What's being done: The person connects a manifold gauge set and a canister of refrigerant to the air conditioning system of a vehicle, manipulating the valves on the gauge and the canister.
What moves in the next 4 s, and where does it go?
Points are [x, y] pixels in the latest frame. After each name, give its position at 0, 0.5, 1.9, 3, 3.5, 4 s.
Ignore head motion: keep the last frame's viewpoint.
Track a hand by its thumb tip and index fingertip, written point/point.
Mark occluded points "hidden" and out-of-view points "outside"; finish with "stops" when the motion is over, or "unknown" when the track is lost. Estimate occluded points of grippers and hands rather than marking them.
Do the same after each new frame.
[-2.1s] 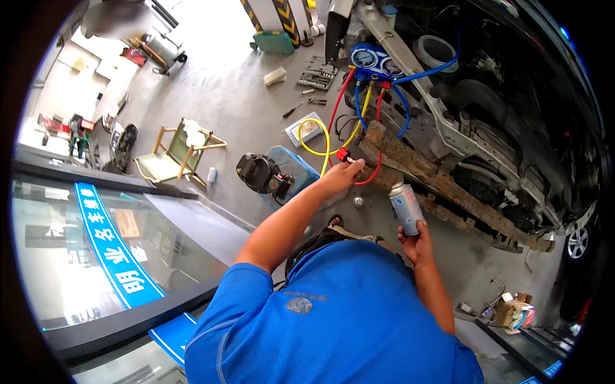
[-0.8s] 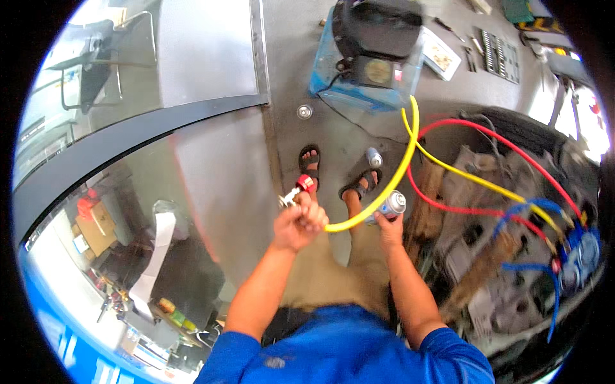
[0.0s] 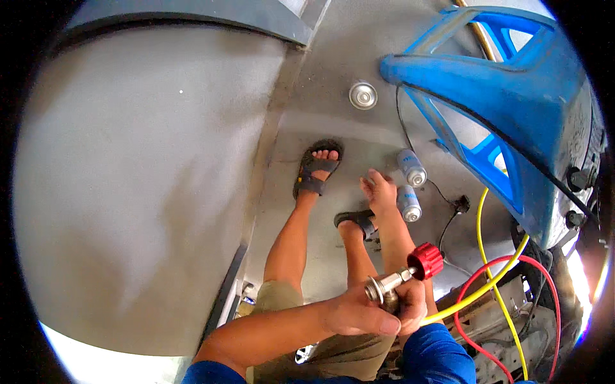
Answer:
silver and blue refrigerant can: [362, 95] [364, 194] hidden hidden hidden hidden
red-knobbed can tap valve with yellow hose: [404, 276] [472, 374] hidden hidden hidden hidden
left hand: [390, 331]/[399, 322] outside unknown
right hand: [373, 168]/[382, 166] [357, 211]/[390, 180] unknown

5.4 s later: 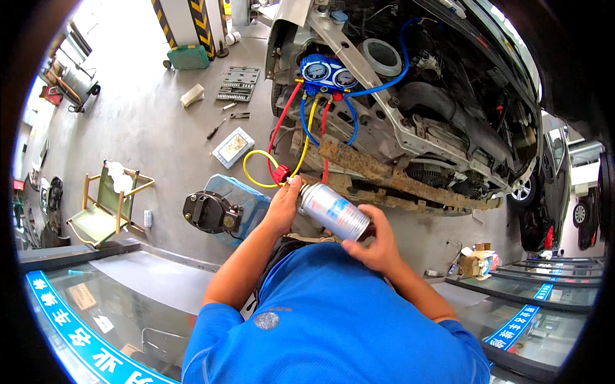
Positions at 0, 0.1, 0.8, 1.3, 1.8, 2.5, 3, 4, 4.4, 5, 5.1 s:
silver and blue refrigerant can: [334, 212] [335, 208] [336, 203] [336, 204] [321, 212] [319, 214] [320, 215] [322, 230] [228, 221] [195, 209] [192, 204]
red-knobbed can tap valve with yellow hose: [286, 179] [286, 176] [284, 177] [284, 177] [271, 182] [274, 180] [286, 172] [283, 177] [267, 183] [259, 198] [256, 202]
left hand: [295, 176]/[310, 186] [295, 174]/[309, 184] [294, 174]/[309, 183] [296, 176]/[308, 186] [285, 178]/[290, 183] [286, 180]/[291, 183] [297, 177]/[303, 180] [289, 209]/[284, 184] [258, 234]/[232, 185] [182, 222]/[216, 183] [187, 212]/[215, 183]
right hand: [353, 235]/[359, 209] [364, 225]/[356, 213] [357, 228]/[365, 202] [353, 232]/[353, 212] [332, 239]/[334, 200] [324, 239]/[334, 202] [328, 234]/[322, 213] [341, 255]/[322, 221] [313, 237]/[305, 209] [272, 214]/[274, 187] [266, 219]/[273, 195]

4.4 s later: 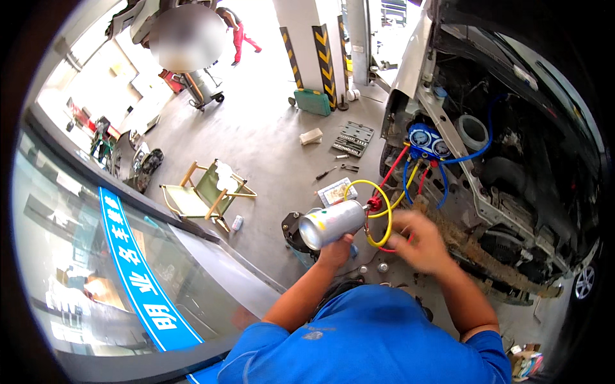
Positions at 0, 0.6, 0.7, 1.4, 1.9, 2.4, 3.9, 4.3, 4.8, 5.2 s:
silver and blue refrigerant can: [332, 225] [310, 207] [308, 205] [316, 214] [331, 219] [323, 232] [313, 213] [326, 212] [331, 211] [326, 209]
red-knobbed can tap valve with yellow hose: [370, 206] [361, 215] [357, 219] [361, 238] [387, 230] [373, 240] [350, 241] [356, 247] [357, 245] [359, 241]
left hand: [352, 238]/[343, 203] [298, 211]/[332, 197] [304, 207]/[329, 198] [309, 222]/[333, 211] [333, 226]/[350, 211] [326, 241]/[343, 223] [312, 219]/[332, 211] [321, 228]/[342, 213] [325, 228]/[347, 214] [330, 221]/[344, 208]
right hand: [391, 250]/[392, 227] [366, 228]/[374, 209] [361, 233]/[371, 217] [372, 228]/[367, 240] [400, 236]/[395, 223] [380, 240]/[379, 246] [352, 245]/[356, 246] [357, 253]/[357, 258] [356, 250]/[360, 245] [355, 259]/[360, 258]

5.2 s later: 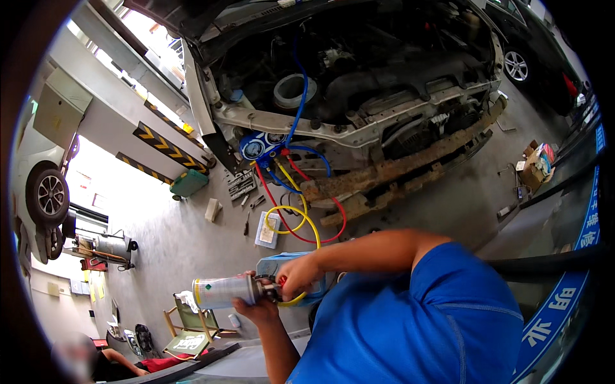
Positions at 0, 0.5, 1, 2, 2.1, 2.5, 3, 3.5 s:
silver and blue refrigerant can: [225, 292] [222, 283] [227, 282] [220, 287] [221, 286] [223, 287] [211, 294] [206, 299]
red-knobbed can tap valve with yellow hose: [272, 285] [268, 270] [268, 264] [260, 270] [264, 274] [270, 276] [252, 274] [244, 277]
left hand: [233, 299]/[238, 274] [234, 288]/[235, 269] [236, 279]/[240, 264] [228, 291]/[234, 270] [231, 293]/[235, 271] [236, 296]/[236, 270] [213, 298]/[220, 276] [208, 303]/[216, 281]
right hand: [285, 297]/[289, 292] [281, 281]/[283, 274] [279, 270]/[280, 263] [272, 278]/[270, 264] [275, 282]/[275, 268] [279, 285]/[283, 284] [253, 265]/[255, 267] [249, 280]/[243, 270]

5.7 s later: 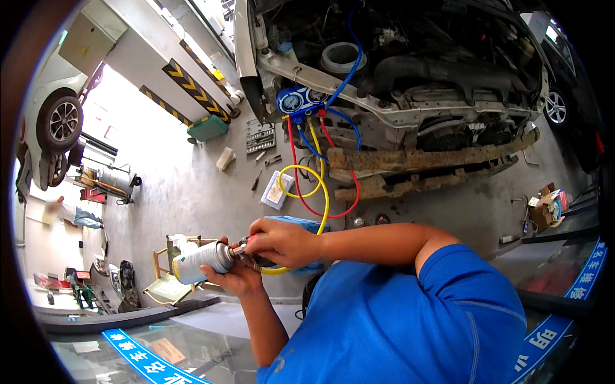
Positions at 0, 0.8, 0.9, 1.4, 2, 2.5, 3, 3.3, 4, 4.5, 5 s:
silver and blue refrigerant can: [203, 262] [202, 264] [202, 264] [197, 265] [203, 291] [207, 317] [203, 318] [204, 315] [203, 316] [201, 310] [203, 317]
red-knobbed can tap valve with yellow hose: [242, 248] [247, 246] [247, 246] [245, 245] [234, 254] [228, 279] [225, 281] [226, 277] [225, 278] [223, 272] [222, 279]
left hand: [201, 269]/[213, 242] [200, 271]/[213, 244] [200, 271]/[213, 243] [199, 273]/[207, 246] [204, 299]/[207, 266] [207, 323]/[208, 289] [203, 325]/[205, 292] [203, 321]/[204, 289] [202, 320]/[204, 290] [200, 314]/[201, 284] [201, 321]/[202, 293]
right hand: [255, 256]/[248, 238] [255, 243]/[248, 233] [257, 248]/[252, 244] [257, 254]/[247, 235] [304, 132]/[304, 142] [300, 116]/[300, 127] [309, 123]/[308, 127] [307, 126]/[309, 129] [297, 117]/[299, 129] [296, 117]/[301, 128] [296, 116]/[296, 128]

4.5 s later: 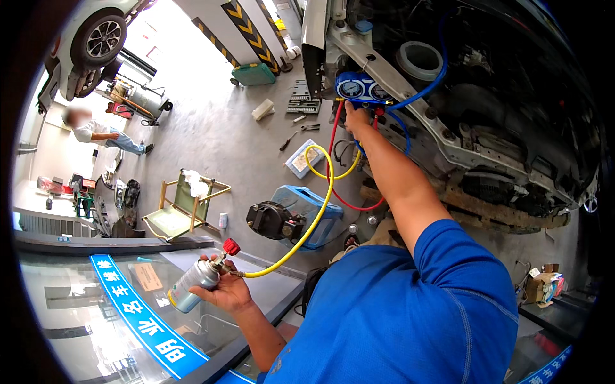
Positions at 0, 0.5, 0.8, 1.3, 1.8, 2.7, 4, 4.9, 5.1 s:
silver and blue refrigerant can: [193, 286] [194, 291] [192, 296] [193, 295] [193, 298] [192, 299] [181, 301] [179, 285] [180, 281]
red-knobbed can tap valve with yellow hose: [225, 253] [222, 259] [220, 261] [219, 259] [219, 261] [217, 263] [210, 265] [212, 253] [216, 250]
left hand: [191, 291]/[200, 259] [191, 296]/[198, 266] [191, 299]/[195, 270] [191, 298]/[196, 270] [191, 300]/[195, 273] [190, 302]/[193, 273] [180, 300]/[178, 287] [178, 286]/[173, 271] [178, 283]/[173, 264]
right hand: [346, 102]/[347, 115] [347, 103]/[343, 115] [342, 104]/[341, 116] [345, 103]/[347, 116] [349, 103]/[342, 115] [344, 106]/[347, 115] [339, 116]/[352, 119] [423, 226]/[425, 231] [422, 233]/[423, 237]

